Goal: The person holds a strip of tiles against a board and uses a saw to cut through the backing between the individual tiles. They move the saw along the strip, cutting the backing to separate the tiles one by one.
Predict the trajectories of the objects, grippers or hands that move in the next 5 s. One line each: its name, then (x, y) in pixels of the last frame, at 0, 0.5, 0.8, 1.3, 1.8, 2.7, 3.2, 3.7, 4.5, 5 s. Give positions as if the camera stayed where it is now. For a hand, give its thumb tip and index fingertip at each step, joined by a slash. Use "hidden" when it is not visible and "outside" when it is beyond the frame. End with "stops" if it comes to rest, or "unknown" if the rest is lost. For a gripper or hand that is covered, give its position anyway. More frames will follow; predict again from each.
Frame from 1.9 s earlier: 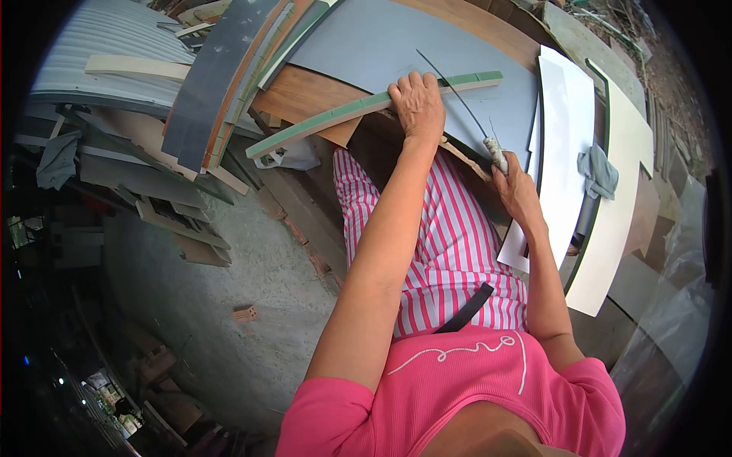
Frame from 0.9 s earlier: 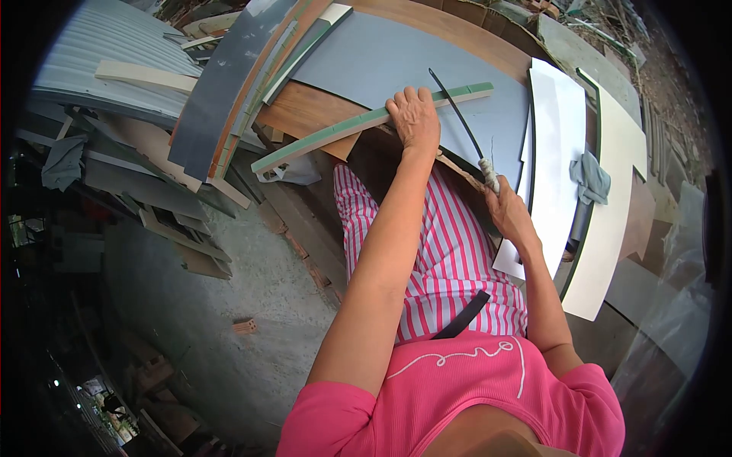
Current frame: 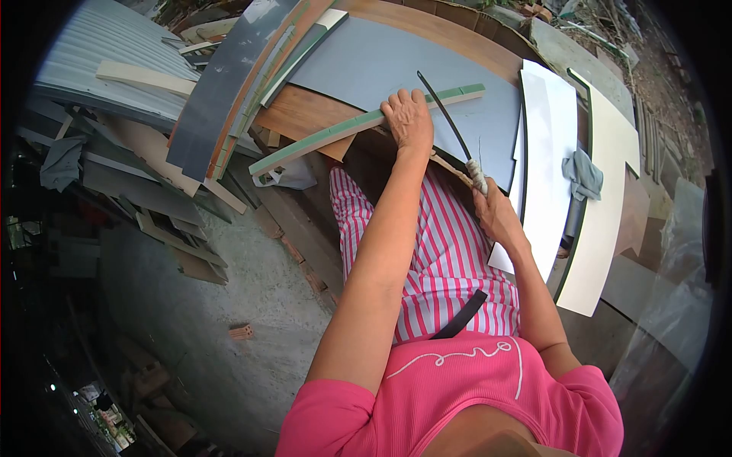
long green-edged tile strip: (367, 120) (367, 124) (364, 126) (365, 127) (367, 126) (364, 128) (366, 127) (365, 129) (367, 130) (365, 136)
hand saw with wrapped handle: (468, 154) (467, 153) (469, 151) (441, 99) (451, 113) (437, 93) (474, 169) (461, 142) (458, 138) (439, 101)
left hand: (416, 104)/(416, 100) (417, 105)/(416, 101) (417, 105)/(416, 101) (415, 105)/(414, 101) (416, 107)/(416, 101) (416, 108)/(415, 102) (418, 111)/(418, 104) (415, 113)/(415, 106) (420, 119)/(420, 112) (418, 112)/(417, 107)
right hand: (477, 188)/(483, 187) (475, 187)/(480, 183) (477, 184)/(484, 181) (452, 128)/(463, 129) (462, 147)/(471, 146) (448, 121)/(456, 120) (483, 204)/(490, 200) (469, 177)/(477, 172) (467, 172)/(474, 171) (451, 128)/(460, 129)

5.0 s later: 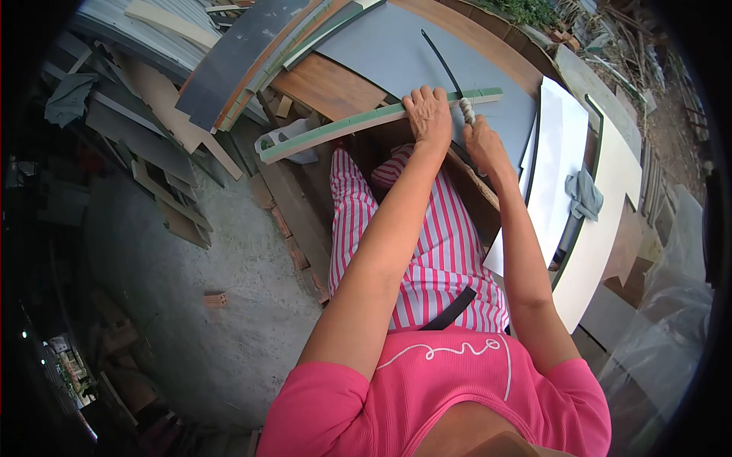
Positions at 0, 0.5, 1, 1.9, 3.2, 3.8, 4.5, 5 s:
hand saw with wrapped handle: (461, 96) (481, 166) (471, 133) (476, 150) (463, 108) (464, 110) (468, 123) (484, 187)
right hand: (468, 124)/(475, 127) (487, 202)/(492, 201) (475, 167)/(482, 168) (479, 184)/(485, 184) (469, 140)/(476, 142) (468, 143)/(476, 145) (471, 155)/(480, 158) (486, 221)/(493, 220)

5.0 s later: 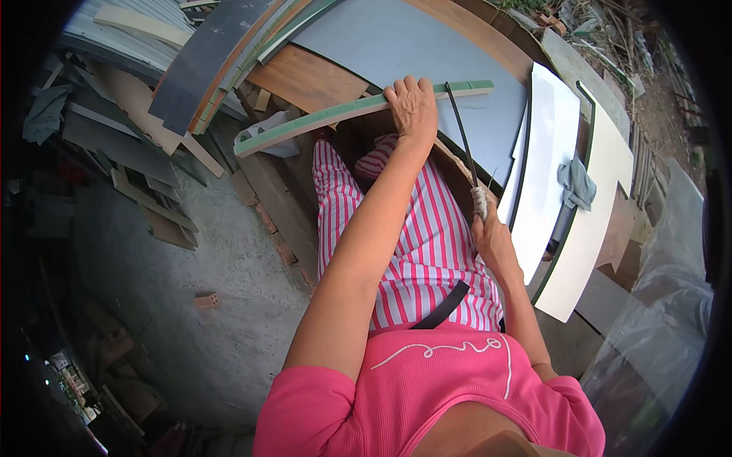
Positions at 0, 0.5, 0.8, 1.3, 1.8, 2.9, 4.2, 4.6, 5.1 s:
long green-edged tile strip: (365, 105) (352, 99) (376, 94) (380, 98) (377, 95) (376, 95) (366, 92) stops
hand saw with wrapped handle: (475, 179) (471, 152) (491, 154) (493, 149) (470, 84) (487, 128) (482, 132) (454, 64) (486, 137)
left hand: (420, 95)/(421, 89) (403, 80)/(402, 75) (433, 79)/(432, 75) (431, 89)/(425, 80) (432, 82)/(422, 76) (432, 81)/(425, 75) (426, 78)/(416, 73) stops
right hand: (478, 214)/(484, 213) (479, 187)/(484, 184) (494, 195)/(504, 181) (495, 191)/(509, 161) (478, 121)/(484, 103) (493, 168)/(500, 148) (487, 169)/(493, 148) (463, 95)/(468, 79) (493, 176)/(500, 156)

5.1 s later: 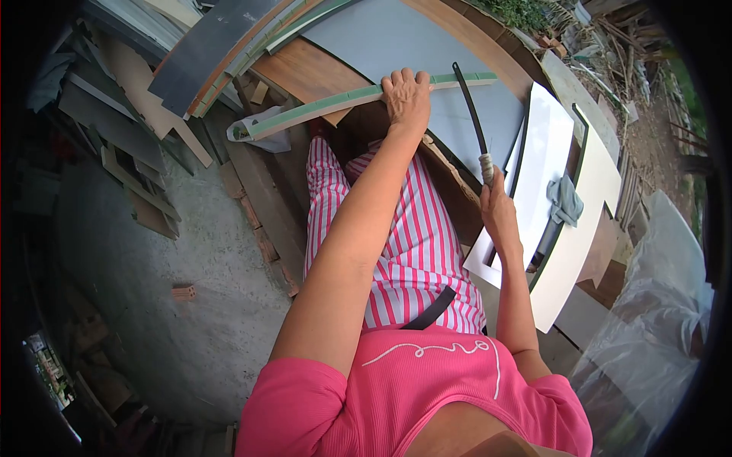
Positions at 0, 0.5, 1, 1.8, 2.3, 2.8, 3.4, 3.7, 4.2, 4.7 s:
hand saw with wrapped handle: (483, 149) (469, 116) (455, 72) (455, 74) (478, 137) (475, 135) (459, 81) (481, 162) (460, 92) (463, 94)
right hand: (487, 186)/(495, 167) (474, 154)/(481, 135) (463, 103)/(468, 88) (462, 107)/(468, 91) (480, 178)/(489, 157) (479, 175)/(487, 155) (465, 114)/(472, 97) (482, 201)/(492, 181) (467, 128)/(473, 110) (469, 130)/(474, 113)

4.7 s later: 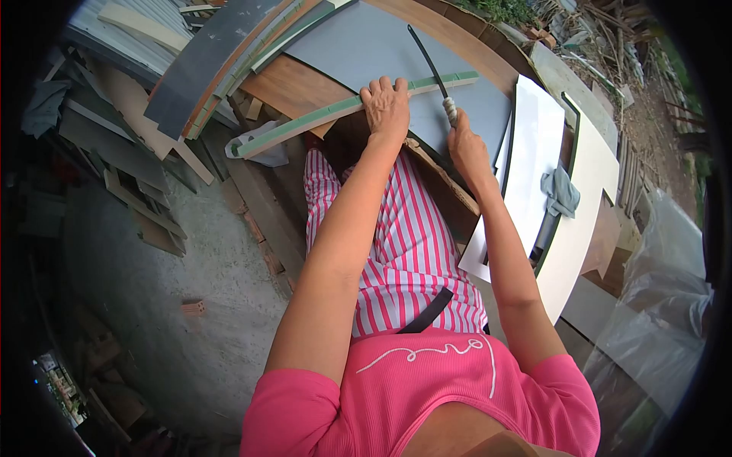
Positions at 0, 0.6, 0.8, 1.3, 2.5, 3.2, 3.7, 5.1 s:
long green-edged tile strip: (357, 104) (357, 105) (356, 105) (359, 105) (365, 100) (380, 91) stops
hand saw with wrapped handle: (445, 95) (464, 152) (441, 87) (466, 161) (471, 130) (467, 127) (449, 83) (444, 80)
left hand: (408, 94)/(401, 85) (407, 94)/(400, 86) (407, 95)/(399, 87) (407, 96)/(399, 88) (398, 94)/(388, 78) (411, 91)/(400, 81) stops
right hand: (454, 130)/(458, 112) (471, 191)/(477, 169) (450, 121)/(454, 102) (470, 201)/(478, 178) (476, 179)/(485, 141) (475, 170)/(477, 136) (462, 120)/(460, 86) (453, 114)/(454, 82)

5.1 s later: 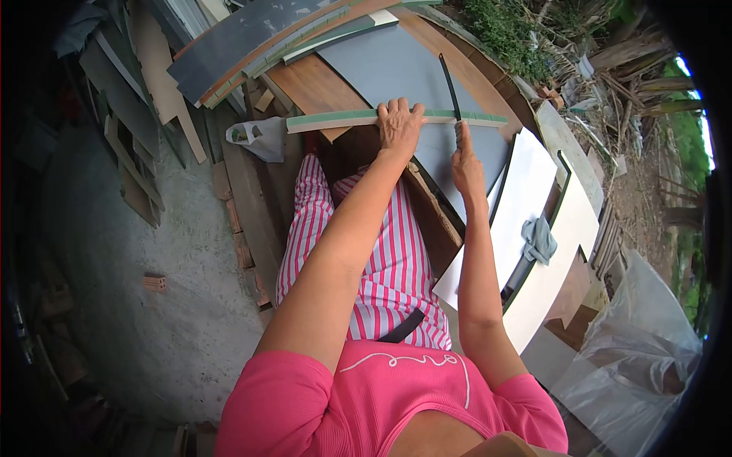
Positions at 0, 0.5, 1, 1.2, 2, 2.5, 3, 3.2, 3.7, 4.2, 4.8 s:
hand saw with wrapped handle: (459, 118) (465, 163) (462, 191) (463, 174) (494, 201) (448, 171) (439, 113) (442, 134) (439, 110) (448, 180) (446, 178)
right hand: (458, 149)/(466, 121) (464, 203)/(472, 170) (460, 233)/(470, 201) (461, 214)/(471, 179) (478, 244)/(495, 212) (446, 215)/(456, 181) (441, 149)/(445, 119) (442, 175)/(449, 141) (442, 148)/(446, 115) (447, 224)/(454, 189) (444, 224)/(452, 187)

